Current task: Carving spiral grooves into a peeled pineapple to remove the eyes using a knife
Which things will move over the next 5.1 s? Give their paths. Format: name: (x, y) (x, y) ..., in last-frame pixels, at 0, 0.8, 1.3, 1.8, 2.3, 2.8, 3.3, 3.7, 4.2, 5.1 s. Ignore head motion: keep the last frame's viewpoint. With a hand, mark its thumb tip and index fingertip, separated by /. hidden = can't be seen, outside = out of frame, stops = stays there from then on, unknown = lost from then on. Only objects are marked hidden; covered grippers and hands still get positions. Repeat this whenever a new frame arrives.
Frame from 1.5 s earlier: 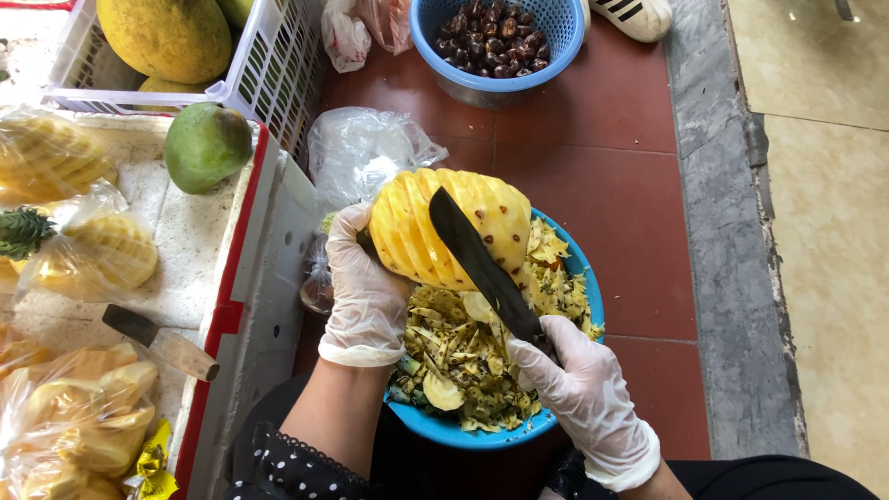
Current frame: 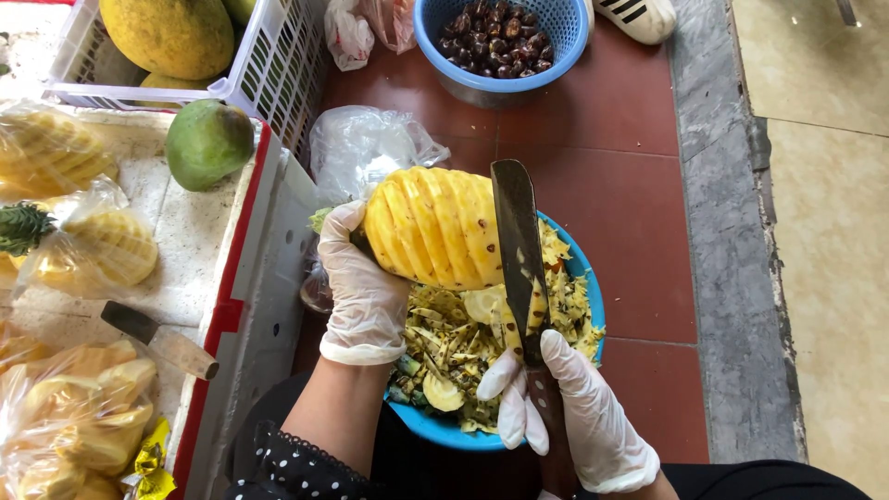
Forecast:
long dark-bladed knife: (529, 308) (527, 285) (562, 290) (525, 314) (517, 306) (508, 316) (506, 291) (551, 316) (541, 316) (538, 332)
left hand: (354, 208)/(366, 191) (370, 207)/(383, 193) (372, 207)/(365, 188) (352, 203)/(363, 197) (353, 204)/(372, 192) (349, 206)/(363, 197) (360, 209)/(386, 187) (351, 210)/(369, 196) (364, 205)/(386, 187) (360, 202)/(371, 203)
right hand: (550, 331)/(485, 391) (548, 299)/(486, 370) (577, 311)/(525, 347) (536, 361)/(533, 385) (522, 358)/(530, 384) (525, 368)/(515, 376) (529, 355)/(506, 376) (583, 353)/(522, 416) (570, 346)/(510, 412) (559, 363)/(531, 401)

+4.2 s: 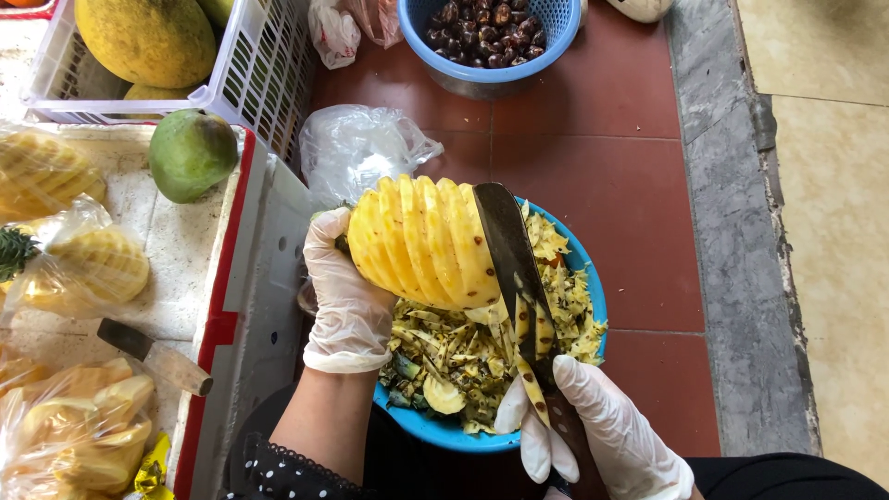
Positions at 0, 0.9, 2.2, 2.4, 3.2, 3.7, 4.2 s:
peeled yellow pineapple: (428, 242) (424, 232) (431, 238) (440, 240) (445, 249) (449, 256) (451, 260)
long dark-bladed knife: (531, 319) (531, 335) (535, 341) (534, 335) (505, 307) (543, 338) (541, 342)
left hand: (343, 213)/(367, 192) (341, 209)/(353, 209) (349, 200)/(370, 198) (360, 200)/(387, 200) (374, 207)/(381, 207) (370, 202)/(378, 201) (369, 199)/(375, 197)
right hand: (561, 350)/(503, 419) (552, 367)/(526, 405) (556, 384)/(560, 395) (557, 378)/(557, 382) (522, 365)/(532, 368) (572, 365)/(529, 425) (573, 370)/(533, 423)

